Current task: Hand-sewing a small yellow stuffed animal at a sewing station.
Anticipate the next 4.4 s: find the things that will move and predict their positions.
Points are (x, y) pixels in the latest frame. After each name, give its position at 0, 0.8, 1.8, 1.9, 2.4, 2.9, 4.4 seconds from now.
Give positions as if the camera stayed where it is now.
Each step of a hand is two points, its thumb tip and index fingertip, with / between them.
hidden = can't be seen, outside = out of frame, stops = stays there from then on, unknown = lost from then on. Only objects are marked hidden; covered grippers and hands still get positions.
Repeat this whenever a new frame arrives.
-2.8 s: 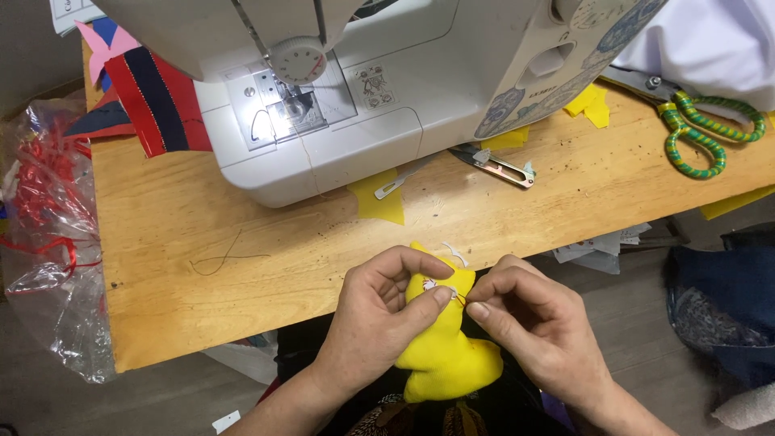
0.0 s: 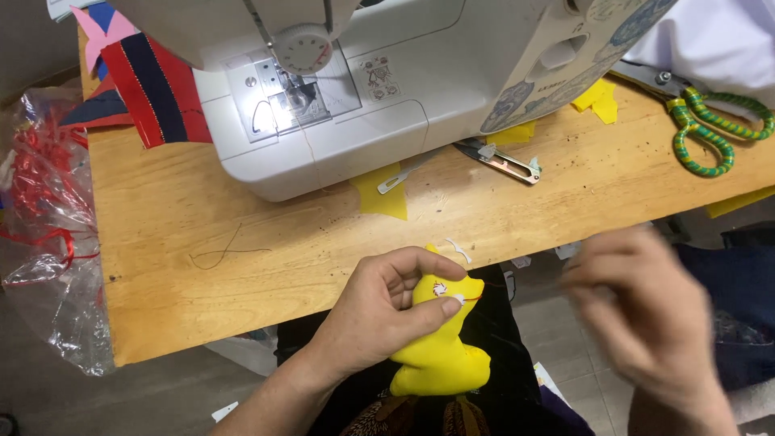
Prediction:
needle with red thread: (559, 285) (478, 303) (476, 305) (475, 305) (484, 303) (482, 305) (473, 305)
right hand: (580, 283)/(573, 282) (506, 306)/(492, 301) (497, 306)/(488, 306) (494, 307)/(487, 306) (506, 303)/(500, 308) (502, 307)/(498, 312) (488, 308)/(483, 311)

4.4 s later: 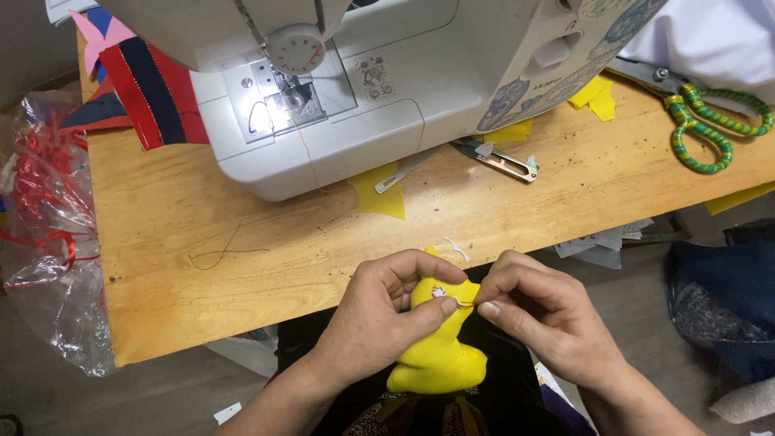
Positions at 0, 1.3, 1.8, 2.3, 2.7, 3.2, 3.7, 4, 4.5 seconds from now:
yellow stuffed animal: (438, 339) (437, 335) (431, 293) (432, 311) (423, 323) (420, 324) (412, 315) (398, 283) (437, 275)
needle with red thread: (470, 304) (469, 295) (460, 282) (478, 248) (579, 178) (629, 126) (681, 72) (477, 242) (470, 241)
left hand: (454, 302)/(461, 282) (456, 297)/(462, 276) (451, 283)/(457, 259) (452, 294)/(453, 244) (443, 299)/(451, 248) (442, 301)/(457, 251) (440, 298)/(452, 239) (439, 252)/(431, 202) (466, 284)/(452, 215)
right hand: (484, 306)/(480, 310) (475, 302)/(483, 296) (463, 298)/(461, 269) (502, 266)/(502, 256) (731, 123)/(658, 138) unknown

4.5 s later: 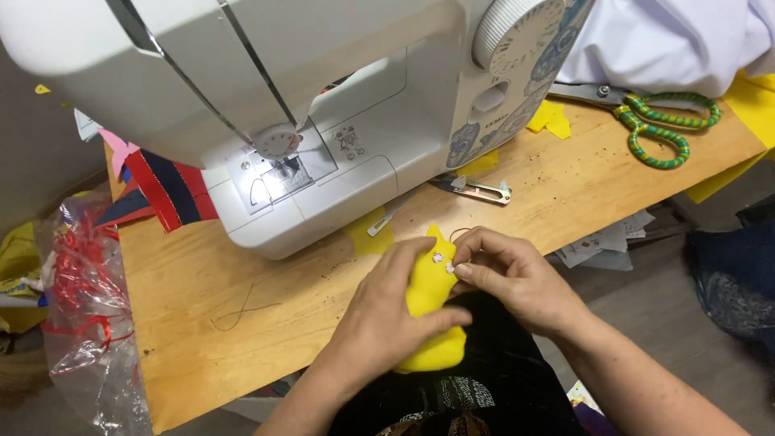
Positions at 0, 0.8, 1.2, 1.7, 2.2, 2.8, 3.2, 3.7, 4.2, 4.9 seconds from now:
yellow stuffed animal: (429, 300) (412, 298) (410, 295) (411, 294) (414, 295) (412, 294) (413, 291) (413, 293) (412, 296) (391, 285)
needle with red thread: (454, 265) (456, 296) (454, 298) (456, 300) (457, 304) (453, 304) (450, 300) (451, 304) (453, 308) hidden
left hand: (455, 304)/(435, 245) (410, 309)/(419, 293) (408, 305)/(423, 297) (407, 305)/(425, 301) (405, 306)/(428, 306) (402, 304)/(428, 305) (412, 308)/(430, 301) (411, 313)/(427, 303) (413, 312)/(430, 304) (395, 301)/(415, 282)
right hand: (458, 271)/(455, 268) (471, 297)/(463, 289) (471, 297)/(463, 291) (475, 298)/(466, 297) (471, 304)/(467, 306) (465, 305)/(458, 305) (461, 302)/(454, 299) (465, 309)/(457, 305) (464, 311)/(458, 310) (439, 289)/(432, 289)

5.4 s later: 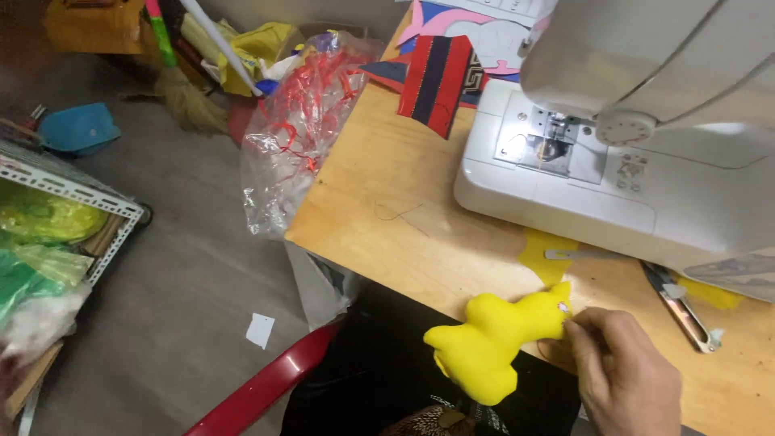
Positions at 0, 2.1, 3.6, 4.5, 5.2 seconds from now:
yellow stuffed animal: (496, 335) (449, 298) (456, 300) stops
needle with red thread: hidden (726, 304) (500, 321) stops
left hand: (48, 297)/(58, 308) (433, 300)/(464, 290) (430, 302)/(472, 316) stops
right hand: (571, 328)/(576, 326) (770, 272)/outside (518, 324)/(506, 321) (521, 331)/(511, 331) (521, 329)/(512, 329)

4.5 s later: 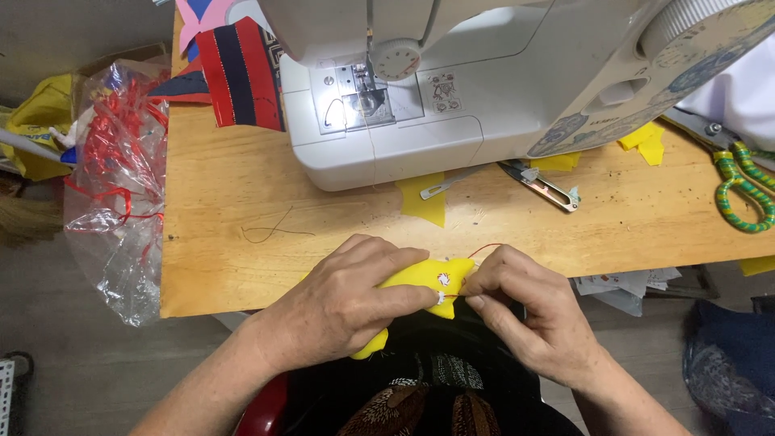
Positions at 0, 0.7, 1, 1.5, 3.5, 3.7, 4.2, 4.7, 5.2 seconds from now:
yellow stuffed animal: (409, 283) (409, 280) (409, 280) (411, 280) (415, 275) (418, 270) stops
needle with red thread: (455, 294) (456, 291) (455, 293) (454, 293) hidden (506, 262) (459, 282) stops
left hand: (385, 294)/(428, 296) (385, 291)/(428, 294) (386, 290)/(429, 293) (392, 287)/(430, 292) (408, 276)/(430, 269) (407, 274)/(432, 274) stops

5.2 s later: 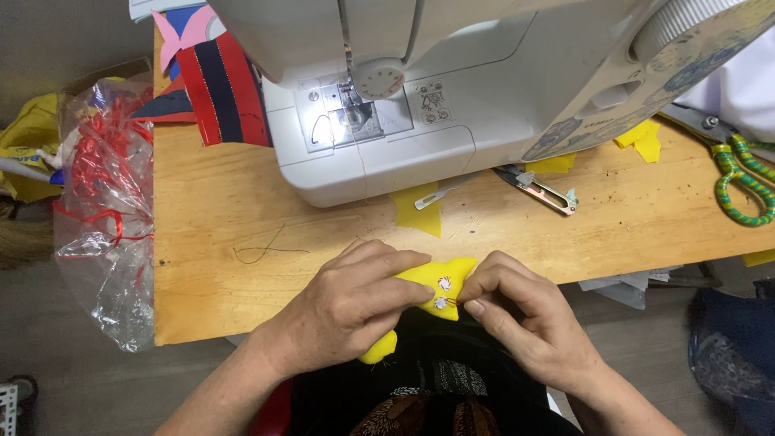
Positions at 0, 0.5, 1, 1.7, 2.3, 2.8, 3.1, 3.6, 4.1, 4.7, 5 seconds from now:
yellow stuffed animal: (414, 286) (414, 284) (408, 281) (393, 292) (375, 271) (351, 268) (355, 270) (360, 276) stops
needle with red thread: (454, 302) (453, 298) (448, 289) (665, 196) (672, 168) (568, 145) (646, 93) (699, 107) (566, 197) stops
metal thread snips: (538, 193) (538, 193) (538, 193) (538, 193) (538, 193) (538, 193) (538, 193) (538, 193) (534, 190) (638, 182) (556, 278)
left hand: (405, 292)/(425, 294) (401, 289)/(423, 295) (423, 286)/(437, 284) (403, 291)/(411, 289) (419, 296)/(438, 276) (460, 285)/(433, 271) (447, 278)/(442, 260) (435, 261)/(431, 266) (430, 247)/(426, 254) (423, 245)/(419, 252) (420, 245)/(418, 250)
right hand: (471, 304)/(465, 307) (465, 300)/(456, 302) (456, 295)/(452, 281) (772, 197)/(742, 180) (764, 151)/(683, 159) (615, 126)/(632, 118) (764, 53)/(770, 57) (747, 102)/(760, 97) (558, 203)/(565, 197) (666, 205)/(612, 152) (588, 287)/(532, 245)

